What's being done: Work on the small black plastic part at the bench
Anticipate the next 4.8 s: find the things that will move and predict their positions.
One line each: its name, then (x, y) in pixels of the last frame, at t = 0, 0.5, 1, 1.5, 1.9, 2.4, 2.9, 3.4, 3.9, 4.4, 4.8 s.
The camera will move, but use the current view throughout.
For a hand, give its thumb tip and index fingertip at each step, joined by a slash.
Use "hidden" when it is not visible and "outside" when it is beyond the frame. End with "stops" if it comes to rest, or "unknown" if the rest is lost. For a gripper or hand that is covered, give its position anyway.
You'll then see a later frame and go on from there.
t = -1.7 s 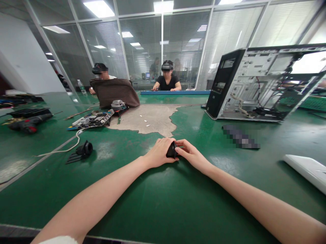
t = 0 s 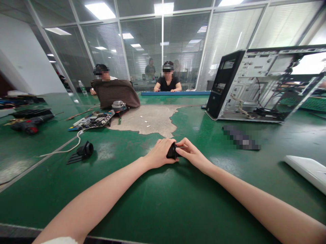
left hand: (179, 161)/(178, 144) (178, 160)/(178, 144) (178, 160)/(178, 144) (179, 163)/(180, 142) (177, 161)/(178, 142) (176, 161)/(175, 137) stops

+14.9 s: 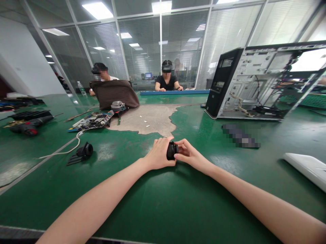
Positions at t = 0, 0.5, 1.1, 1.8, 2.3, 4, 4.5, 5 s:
black plastic housing: (170, 151) (170, 152) (171, 151) (170, 151) (170, 150) (59, 206) (172, 147) (173, 150)
black plastic ring nut: (175, 150) (176, 150) (176, 150) (176, 150) (180, 155) (73, 199) (176, 145) (178, 149)
left hand: (175, 161)/(176, 139) (175, 161)/(175, 139) (175, 161)/(175, 139) (175, 160)/(175, 139) (175, 158)/(173, 138) (85, 203)/(86, 179) (179, 156)/(177, 139) (179, 158)/(178, 142)
right hand: (176, 155)/(176, 146) (176, 155)/(176, 147) (176, 155)/(177, 147) (176, 154)/(176, 147) (181, 148)/(179, 144) (55, 217)/(78, 191) (174, 147)/(176, 143) (178, 145)/(178, 147)

